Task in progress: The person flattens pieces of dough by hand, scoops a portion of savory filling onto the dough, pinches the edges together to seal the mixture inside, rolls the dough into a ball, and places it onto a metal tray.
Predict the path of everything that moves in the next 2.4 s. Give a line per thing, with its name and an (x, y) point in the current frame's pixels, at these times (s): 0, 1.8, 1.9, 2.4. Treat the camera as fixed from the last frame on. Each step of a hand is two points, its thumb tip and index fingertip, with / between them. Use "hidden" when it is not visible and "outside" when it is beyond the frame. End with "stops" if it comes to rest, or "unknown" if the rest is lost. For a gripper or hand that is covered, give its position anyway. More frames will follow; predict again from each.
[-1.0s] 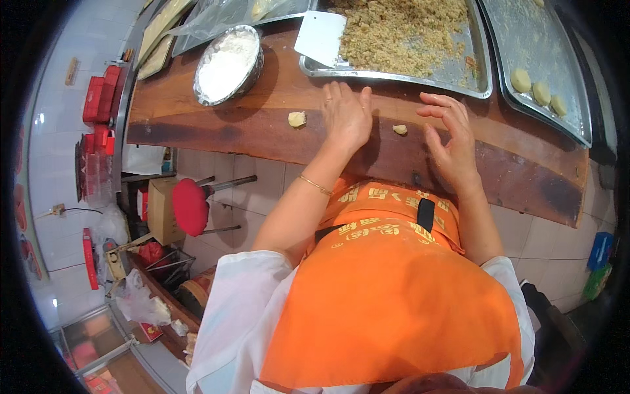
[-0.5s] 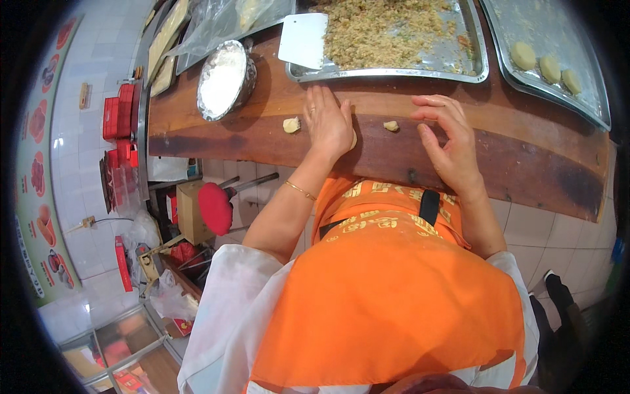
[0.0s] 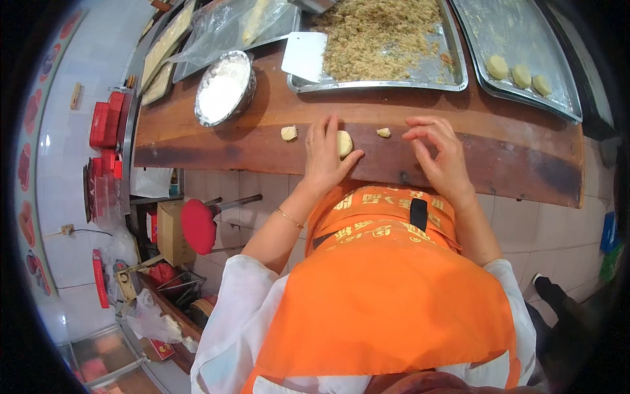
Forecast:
round filled dough ball: (343, 144) (549, 88) (556, 88) (558, 97)
left hand: (350, 142)/(333, 115) (377, 116)/(382, 112) (377, 117)/(382, 113) (351, 109)/(357, 104)
right hand: (416, 143)/(412, 138) (548, 93)/(551, 79) (553, 92)/(556, 81) (556, 103)/(554, 83)

